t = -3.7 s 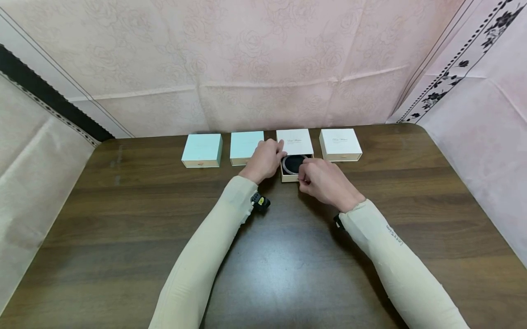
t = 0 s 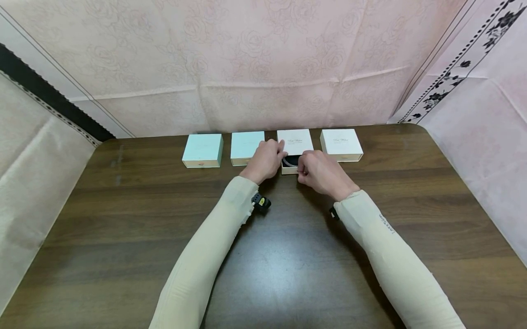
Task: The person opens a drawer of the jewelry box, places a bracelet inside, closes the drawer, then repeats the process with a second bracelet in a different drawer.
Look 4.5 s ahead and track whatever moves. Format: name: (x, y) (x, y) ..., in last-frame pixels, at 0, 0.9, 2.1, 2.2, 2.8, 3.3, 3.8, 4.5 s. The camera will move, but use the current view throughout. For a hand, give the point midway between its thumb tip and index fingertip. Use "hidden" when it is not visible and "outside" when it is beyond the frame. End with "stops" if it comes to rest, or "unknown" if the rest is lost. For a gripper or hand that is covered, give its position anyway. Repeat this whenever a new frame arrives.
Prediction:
right hand: (302, 176) (301, 173) (300, 169) (299, 169) (299, 167) (300, 165) (300, 163) (309, 158)

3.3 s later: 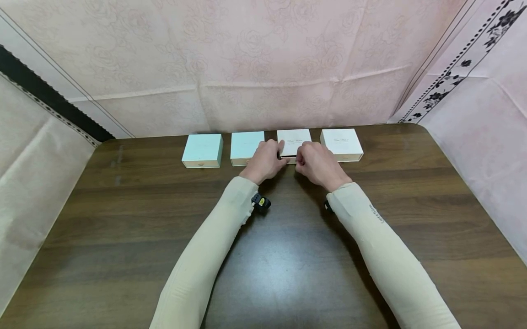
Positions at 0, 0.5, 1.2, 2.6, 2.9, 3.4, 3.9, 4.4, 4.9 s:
left hand: (282, 159) (280, 158) (280, 158) (285, 148) (289, 145) (312, 136) (330, 145) (329, 155) (328, 155)
right hand: (300, 165) (300, 163) (309, 158) (316, 157) (323, 156) (339, 156) (348, 159) stops

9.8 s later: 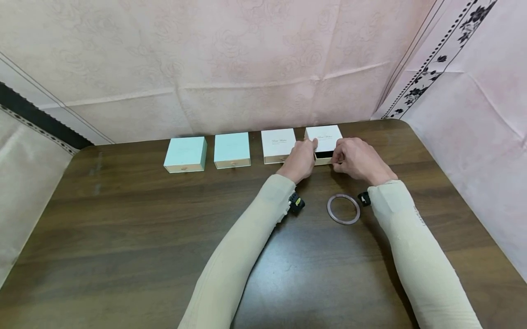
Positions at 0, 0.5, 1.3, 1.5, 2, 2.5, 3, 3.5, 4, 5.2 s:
right hand: (335, 167) (336, 168) (336, 169) (337, 169) (338, 170) (338, 171) (339, 171) (339, 170) (340, 172) (340, 176)

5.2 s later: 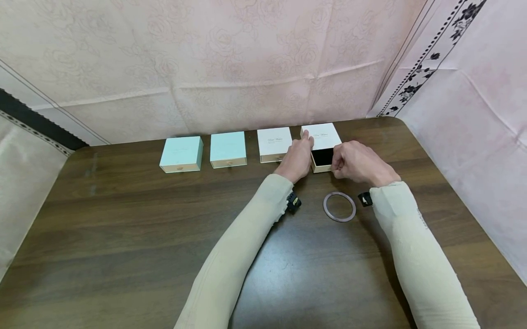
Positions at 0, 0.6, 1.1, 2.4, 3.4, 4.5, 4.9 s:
right hand: (336, 174) (337, 175) (337, 176) (339, 181) (336, 182) (331, 202) (331, 209)

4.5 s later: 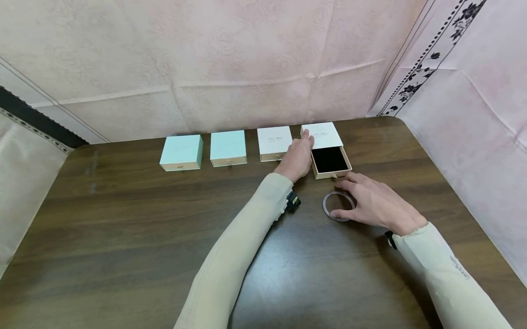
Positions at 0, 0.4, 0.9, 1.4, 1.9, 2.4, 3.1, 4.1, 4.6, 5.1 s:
pale lilac bangle bracelet: (338, 206) (339, 207) (340, 209) (342, 208) (344, 203) (345, 197) (344, 186) (341, 171) (338, 164) (334, 163)
right hand: (331, 201) (331, 208) (333, 211) (336, 209) (338, 205) (339, 199) (335, 188) (333, 174) stops

